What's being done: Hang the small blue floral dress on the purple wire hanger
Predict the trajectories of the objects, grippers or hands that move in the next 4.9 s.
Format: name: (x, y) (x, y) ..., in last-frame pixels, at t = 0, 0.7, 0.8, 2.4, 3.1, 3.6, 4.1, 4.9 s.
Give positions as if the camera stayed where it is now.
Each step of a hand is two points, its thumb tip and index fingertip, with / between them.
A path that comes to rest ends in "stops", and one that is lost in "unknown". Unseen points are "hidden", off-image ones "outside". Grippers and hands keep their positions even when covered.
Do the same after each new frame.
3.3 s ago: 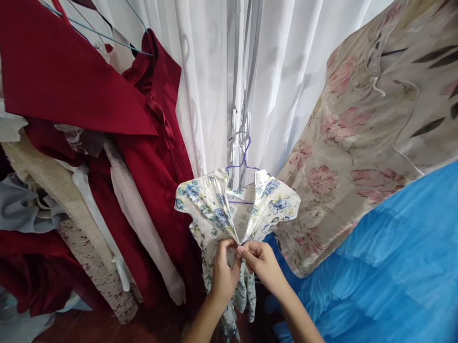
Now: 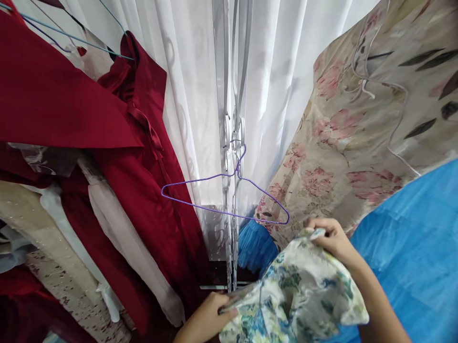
small blue floral dress: (293, 295) (229, 246) (229, 241) (206, 285) (226, 256) (222, 244) (231, 236) (236, 244)
left hand: (239, 315)/(235, 318) (163, 226)/(170, 228) (163, 208)/(169, 209) unknown
right hand: (301, 236)/(313, 243) (267, 195)/(259, 184) (267, 193)/(258, 184) (257, 271)/(251, 278) (249, 268)/(247, 270) (238, 255)/(242, 264) (231, 267)/(237, 279) (235, 196)/(237, 207)

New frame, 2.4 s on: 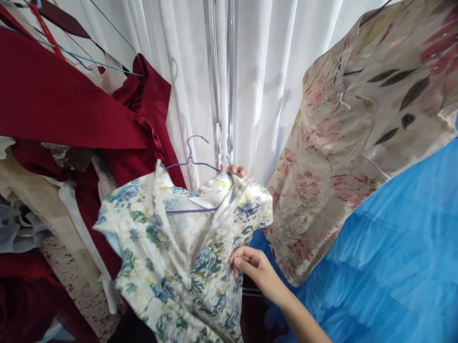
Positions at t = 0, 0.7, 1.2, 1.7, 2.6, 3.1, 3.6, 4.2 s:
small blue floral dress: (190, 267) (214, 248) (212, 238) (221, 232) (218, 233) (215, 225) (232, 246) (274, 301)
right hand: (235, 258)/(231, 265) (233, 259)/(232, 262) (225, 248)/(228, 257) (217, 258)/(223, 270) (220, 192)/(222, 202) (218, 213)/(225, 224) (232, 269)/(233, 267) (282, 274)/(276, 263)

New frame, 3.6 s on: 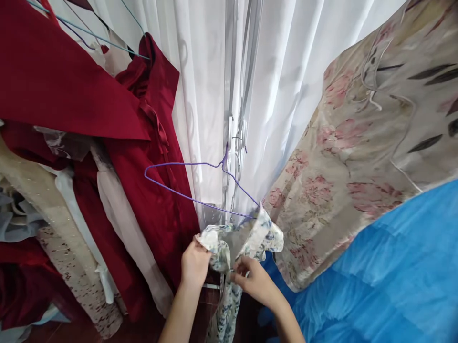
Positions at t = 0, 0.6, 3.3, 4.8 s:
small blue floral dress: (236, 250) (281, 314) (240, 255) (236, 252)
purple wire hanger: (215, 181) (215, 181) (255, 180) (236, 183)
right hand: (235, 274)/(236, 272) (291, 286)/(285, 273) (311, 214)/(306, 219) (241, 269)/(240, 288)

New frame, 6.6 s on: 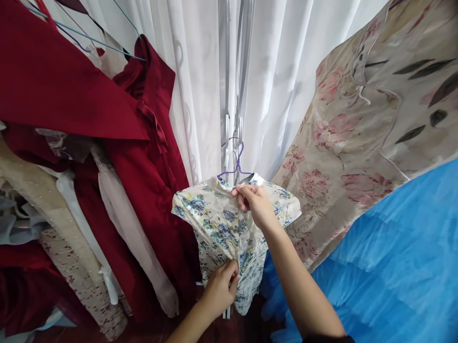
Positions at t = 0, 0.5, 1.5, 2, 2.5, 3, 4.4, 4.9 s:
small blue floral dress: (233, 233) (227, 234) (240, 263) (270, 299) (247, 257) (235, 236) hidden hidden
left hand: (236, 276)/(238, 279) (230, 188)/(233, 191) (206, 222)/(207, 223) (263, 278)/(269, 271) (222, 236)/(213, 246) (170, 214)/(173, 217) unknown
right hand: (237, 186)/(232, 196) (235, 196)/(235, 208) (246, 256)/(249, 263) (272, 267)/(275, 277) (264, 185)/(264, 188) (262, 186)/(256, 180) (306, 319)/(264, 280) (285, 313)/(261, 293)

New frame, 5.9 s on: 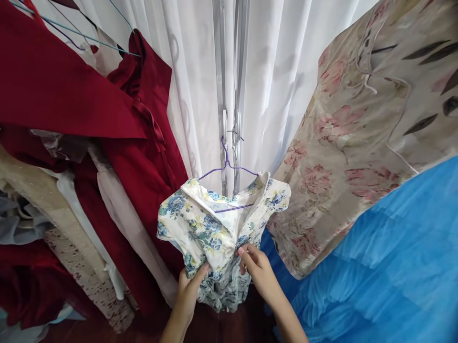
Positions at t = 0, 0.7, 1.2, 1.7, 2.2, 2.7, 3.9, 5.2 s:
small blue floral dress: (220, 238) (214, 244) (226, 229) (234, 224) (229, 233) (230, 242) (272, 279) (213, 231)
left hand: (208, 262)/(205, 256) (198, 256)/(194, 249) (228, 258)/(227, 256) (243, 271)/(244, 273) (221, 178)/(225, 181) (184, 213)/(183, 217) (229, 279)/(221, 294) (176, 174)/(173, 171)
right hand: (239, 247)/(240, 259) (236, 251)/(238, 265) (225, 254)/(225, 263) (240, 182)/(238, 190) (237, 201)/(239, 209) (240, 238)/(238, 247) unknown

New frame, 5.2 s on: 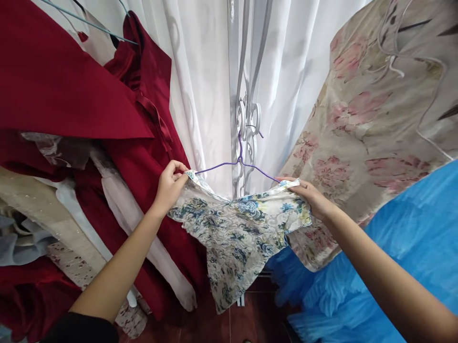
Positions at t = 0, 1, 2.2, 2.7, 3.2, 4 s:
small blue floral dress: (236, 233) (260, 251) hidden hidden hidden (240, 242)
purple wire hanger: (240, 171) (210, 199) (263, 188) (256, 163) (249, 172) (249, 171)
left hand: (190, 175)/(185, 171) (209, 177)/(210, 186) unknown
right hand: (287, 186)/(278, 181) (280, 238)/(292, 243) (277, 183)/(276, 185) (263, 157)/(268, 166) (258, 163)/(259, 170) (272, 188)/(263, 166)

